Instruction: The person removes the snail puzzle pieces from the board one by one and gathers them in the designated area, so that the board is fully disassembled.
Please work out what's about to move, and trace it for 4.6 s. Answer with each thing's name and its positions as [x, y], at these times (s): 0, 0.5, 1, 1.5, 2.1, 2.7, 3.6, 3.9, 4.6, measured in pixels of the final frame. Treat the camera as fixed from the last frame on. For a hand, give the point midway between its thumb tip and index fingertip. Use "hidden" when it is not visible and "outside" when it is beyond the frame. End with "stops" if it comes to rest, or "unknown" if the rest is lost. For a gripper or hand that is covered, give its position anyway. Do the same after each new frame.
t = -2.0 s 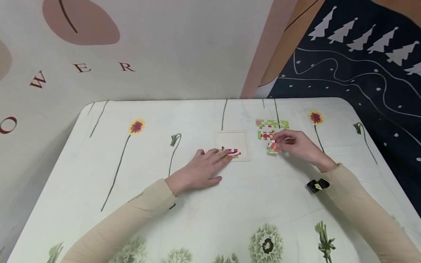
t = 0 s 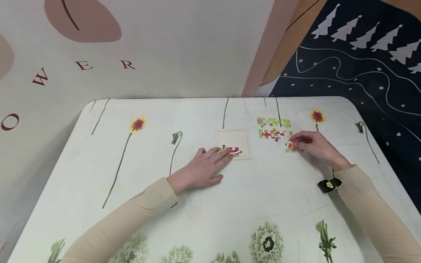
striped snail shell puzzle piece: [235, 151] [235, 151] [235, 151] [235, 151] [235, 152] [234, 152] [235, 150] [238, 149] [252, 146]
right hand: [287, 142] [283, 137] [265, 142] [246, 148] [233, 151] [232, 151] [234, 147] [237, 146] [250, 142]

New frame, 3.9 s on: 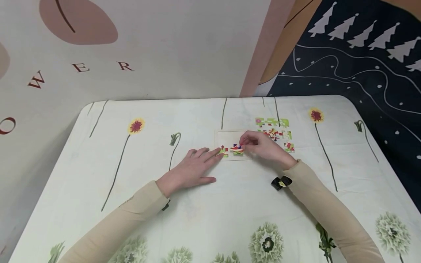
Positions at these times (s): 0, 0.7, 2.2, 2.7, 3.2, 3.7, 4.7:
striped snail shell puzzle piece: [237, 149] [250, 146] [277, 147] stops
right hand: [236, 146] [249, 142] [275, 144] [275, 144] [275, 141] [276, 143] [235, 146]

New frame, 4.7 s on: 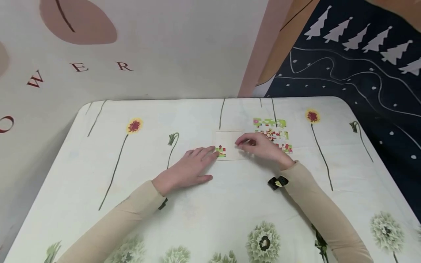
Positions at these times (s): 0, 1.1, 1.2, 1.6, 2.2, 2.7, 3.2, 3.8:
mostly green corner puzzle piece: [221, 152] [221, 152] [221, 152] [221, 152] [222, 151] [229, 149] [243, 147] [259, 146]
left hand: [210, 165] [209, 150] stops
right hand: [233, 146] [218, 149] [218, 149] [218, 148] [218, 146] [227, 144] [241, 142] [256, 142]

